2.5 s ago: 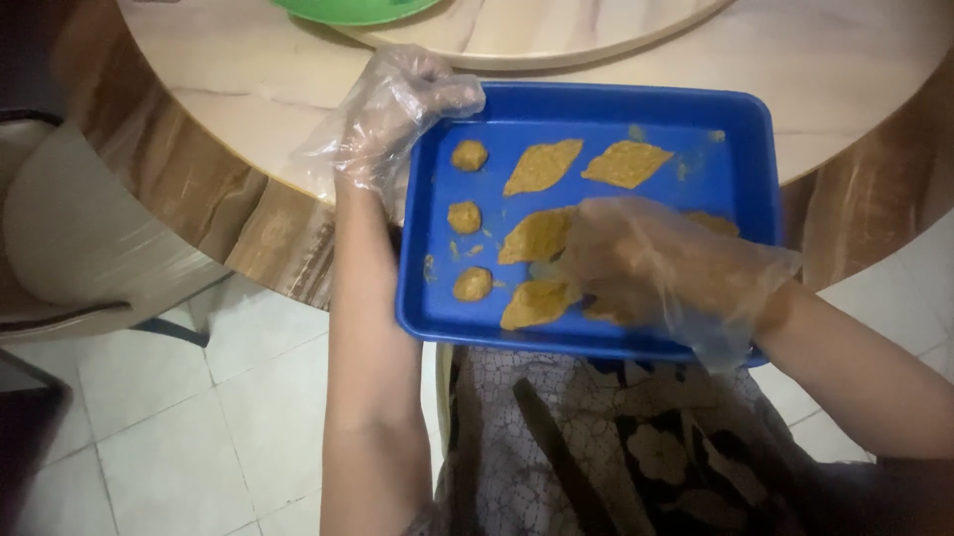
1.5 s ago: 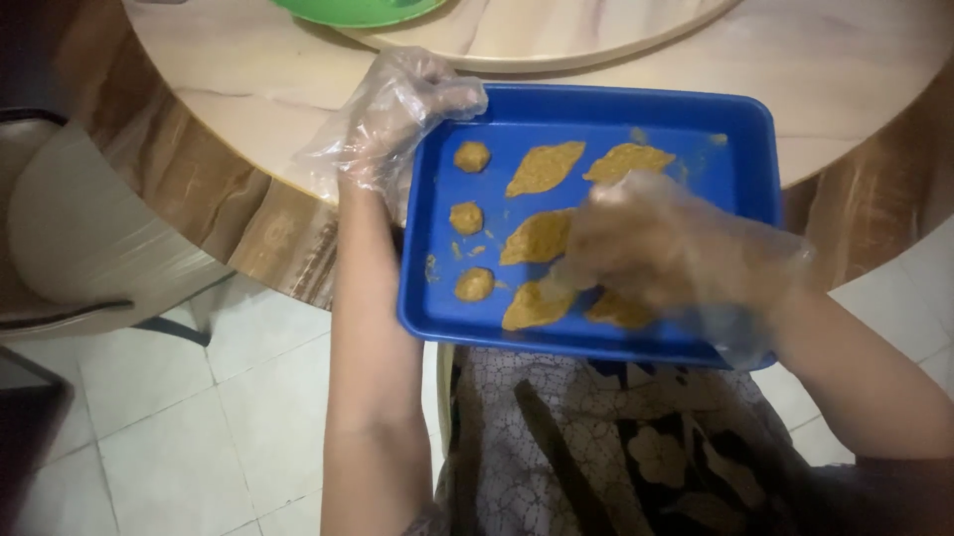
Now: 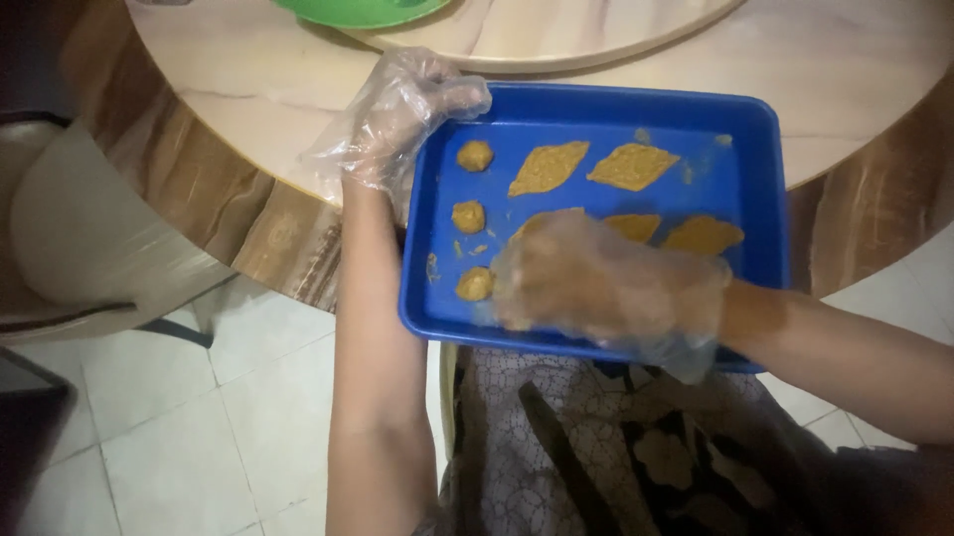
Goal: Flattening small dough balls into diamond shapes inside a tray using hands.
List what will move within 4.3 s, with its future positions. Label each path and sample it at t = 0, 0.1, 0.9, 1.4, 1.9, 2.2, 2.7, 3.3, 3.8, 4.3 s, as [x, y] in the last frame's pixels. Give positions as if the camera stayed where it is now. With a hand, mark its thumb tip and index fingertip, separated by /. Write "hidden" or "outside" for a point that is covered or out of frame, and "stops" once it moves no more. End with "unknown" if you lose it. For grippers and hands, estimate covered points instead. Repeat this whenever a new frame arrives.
left hand: [491, 92]/[441, 110] [492, 94]/[442, 112] [492, 91]/[459, 106] [494, 92]/[462, 109] [489, 92]/[456, 111] [489, 93]/[457, 113] [495, 94]/[457, 110] [489, 92]/[457, 110] [493, 92]/[445, 109] [493, 92]/[465, 111]
right hand: [535, 296]/[533, 315] [540, 269]/[562, 293] [520, 262]/[513, 287] [532, 289]/[520, 300] [542, 283]/[516, 282] [563, 292]/[533, 265] [531, 281]/[531, 292] [563, 290]/[549, 300] [602, 265]/[561, 258] [585, 261]/[565, 246]

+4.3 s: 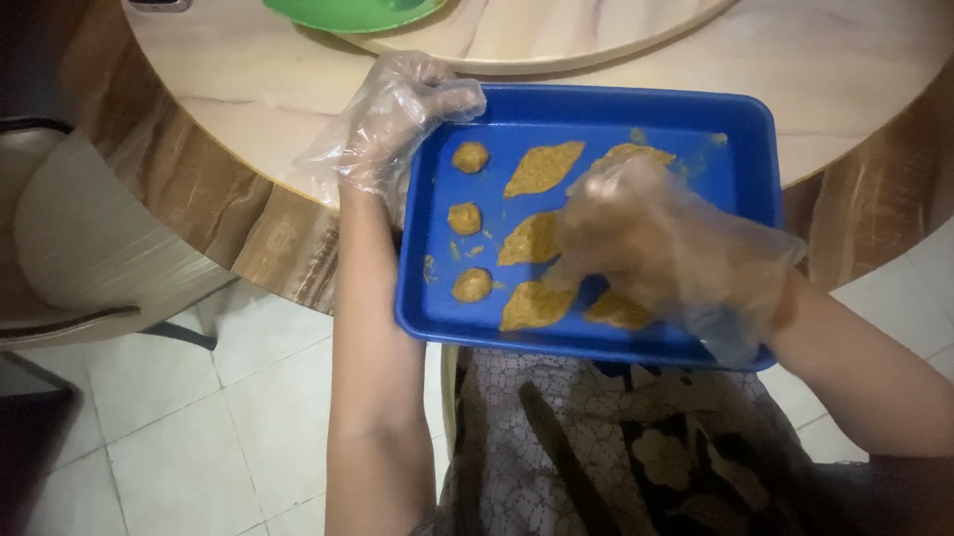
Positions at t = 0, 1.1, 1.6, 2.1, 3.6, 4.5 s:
right hand: [581, 265]/[560, 250] [523, 319]/[490, 299] [507, 326]/[496, 316] [498, 276]/[501, 307] [605, 246]/[558, 245] [543, 275]/[552, 281]

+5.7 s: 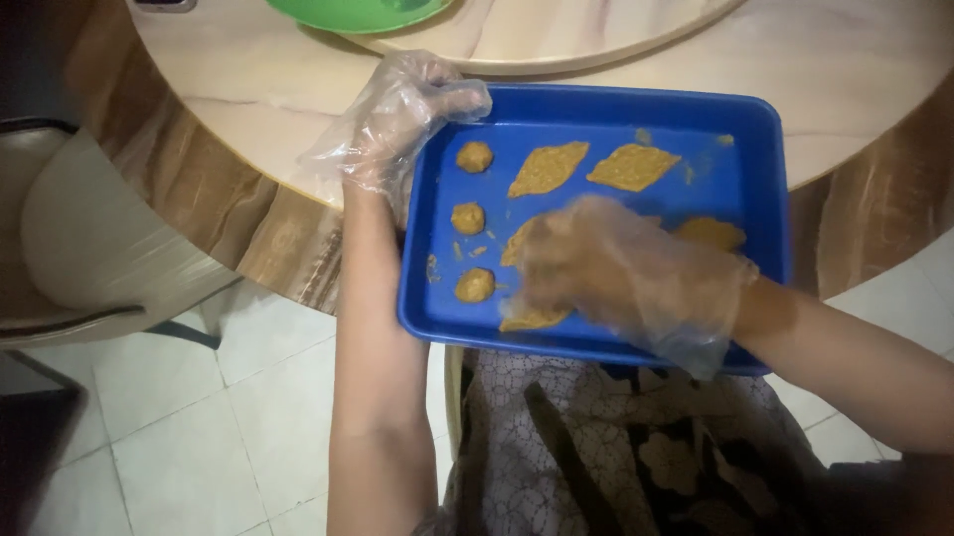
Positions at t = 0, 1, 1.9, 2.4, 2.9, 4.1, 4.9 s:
left hand: [489, 98]/[456, 109] [491, 95]/[460, 111] [493, 96]/[470, 112] stops
right hand: [553, 289]/[510, 305] [612, 259]/[554, 251] [574, 253]/[552, 265] [603, 279]/[583, 276] [589, 258]/[554, 277] [556, 315]/[514, 320] [581, 277]/[562, 260]

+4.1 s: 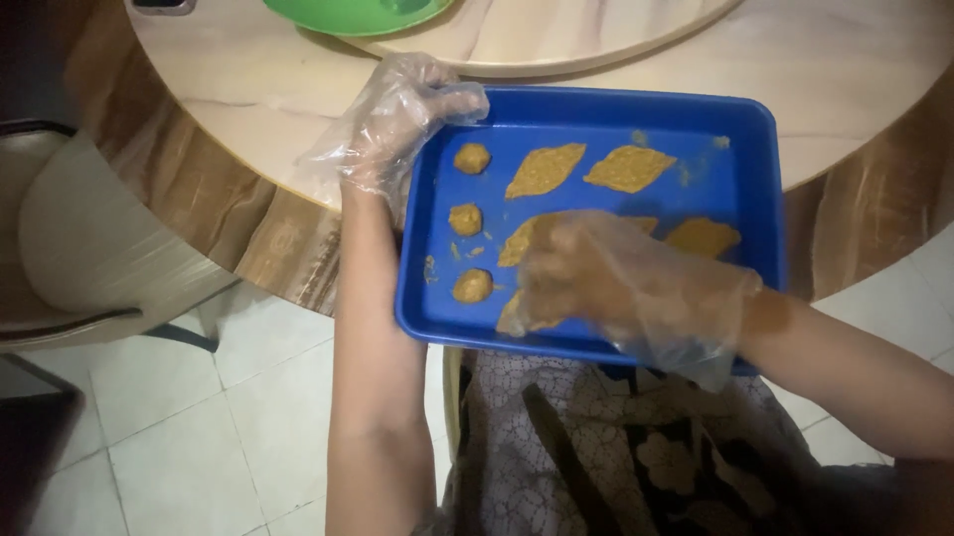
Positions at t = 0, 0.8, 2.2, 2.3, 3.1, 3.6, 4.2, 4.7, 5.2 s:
left hand: [492, 100]/[470, 118] [492, 101]/[474, 112] [505, 98]/[487, 101] [504, 100]/[486, 102] [493, 110]/[476, 113] [487, 109]/[472, 110] [489, 107]/[450, 115] [487, 108]/[437, 115] [490, 109]/[469, 116]
right hand: [553, 316]/[511, 321] [578, 278]/[559, 262] [571, 280]/[553, 263] [572, 287]/[548, 264] [573, 318]/[536, 305] [561, 279]/[571, 297] [543, 306]/[501, 323] [539, 293]/[546, 307] [572, 301]/[560, 301]

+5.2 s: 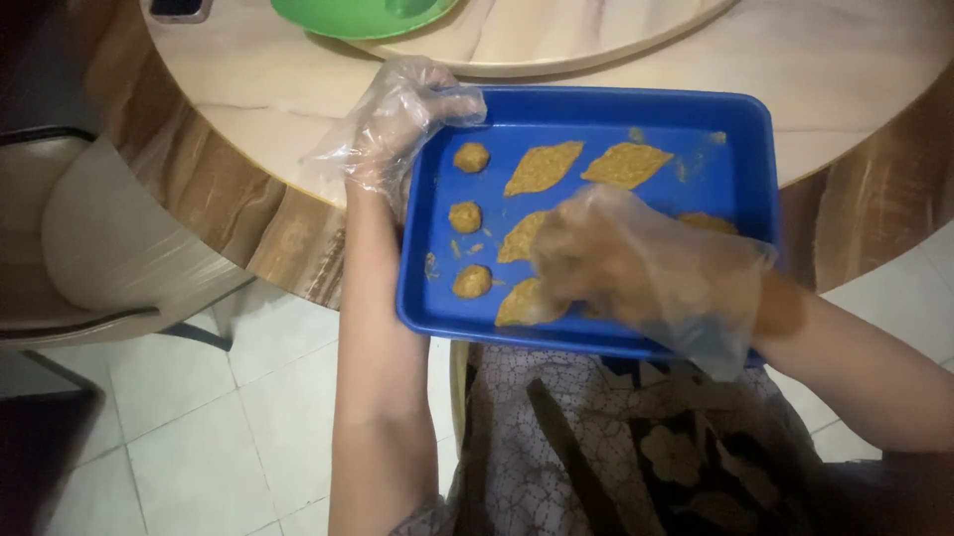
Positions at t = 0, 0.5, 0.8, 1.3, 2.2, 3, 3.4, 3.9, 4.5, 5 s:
blue plastic tray: [589, 222] [593, 222] [590, 222] [592, 222] [594, 217] [595, 237] [610, 239] stops
diamond-shaped dough piece: [532, 302] [539, 300] [541, 299] [541, 299] [540, 297] [567, 318] stops
small dough ball: [471, 156] [471, 156] [471, 156] [471, 156] [471, 156] [471, 163] [484, 180] [481, 186] [491, 190] [491, 185]
left hand: [487, 108]/[467, 115] [487, 106]/[442, 114] [489, 109]/[455, 113] [489, 106]/[453, 115] [479, 82]/[462, 96] [478, 312]/[455, 322] [511, 343]/[472, 375] [508, 335]/[481, 374] [625, 256]/[642, 218] [675, 321]/[670, 325]
right hand: [564, 291]/[552, 291] [573, 287]/[555, 272] [563, 276]/[554, 277] [614, 234]/[584, 222] [585, 279]/[568, 275] [523, 166]/[499, 170] [537, 175]/[497, 168] [481, 199]/[458, 189] [536, 203]/[484, 118] [482, 219]/[433, 148]

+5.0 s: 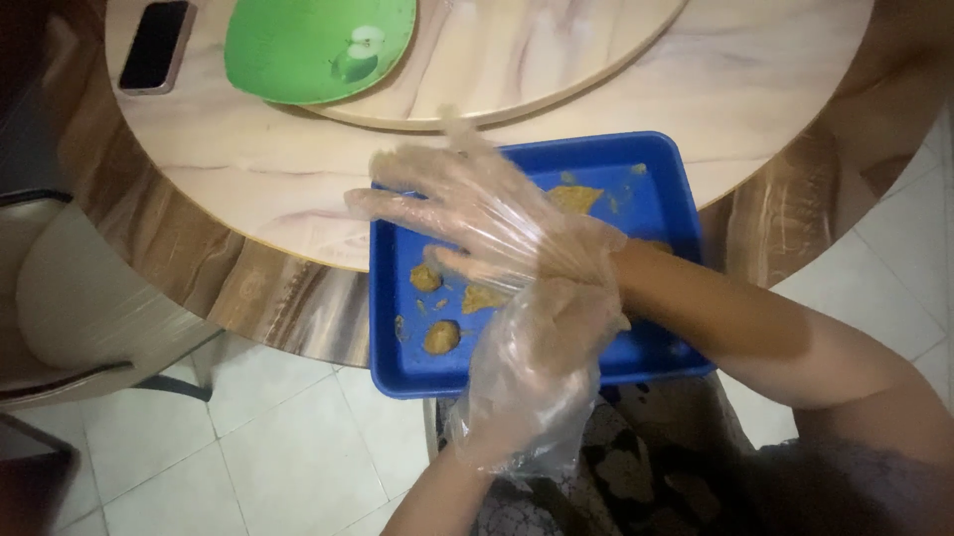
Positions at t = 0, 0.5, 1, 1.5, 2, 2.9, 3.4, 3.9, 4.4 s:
left hand: [590, 332]/[588, 336] [465, 322]/[410, 317] [418, 292]/[376, 248] [402, 300]/[370, 252] [398, 299]/[370, 255] [391, 299]/[368, 257] [385, 298]/[366, 255] [391, 302]/[369, 257] [387, 295]/[368, 256]
right hand: [415, 252]/[352, 193] [382, 196]/[381, 172] [411, 221]/[383, 212] [412, 208]/[400, 211] [416, 190]/[395, 213] [462, 218]/[409, 207] [463, 235]/[406, 199] [374, 229]/[410, 198] [502, 268]/[403, 209]

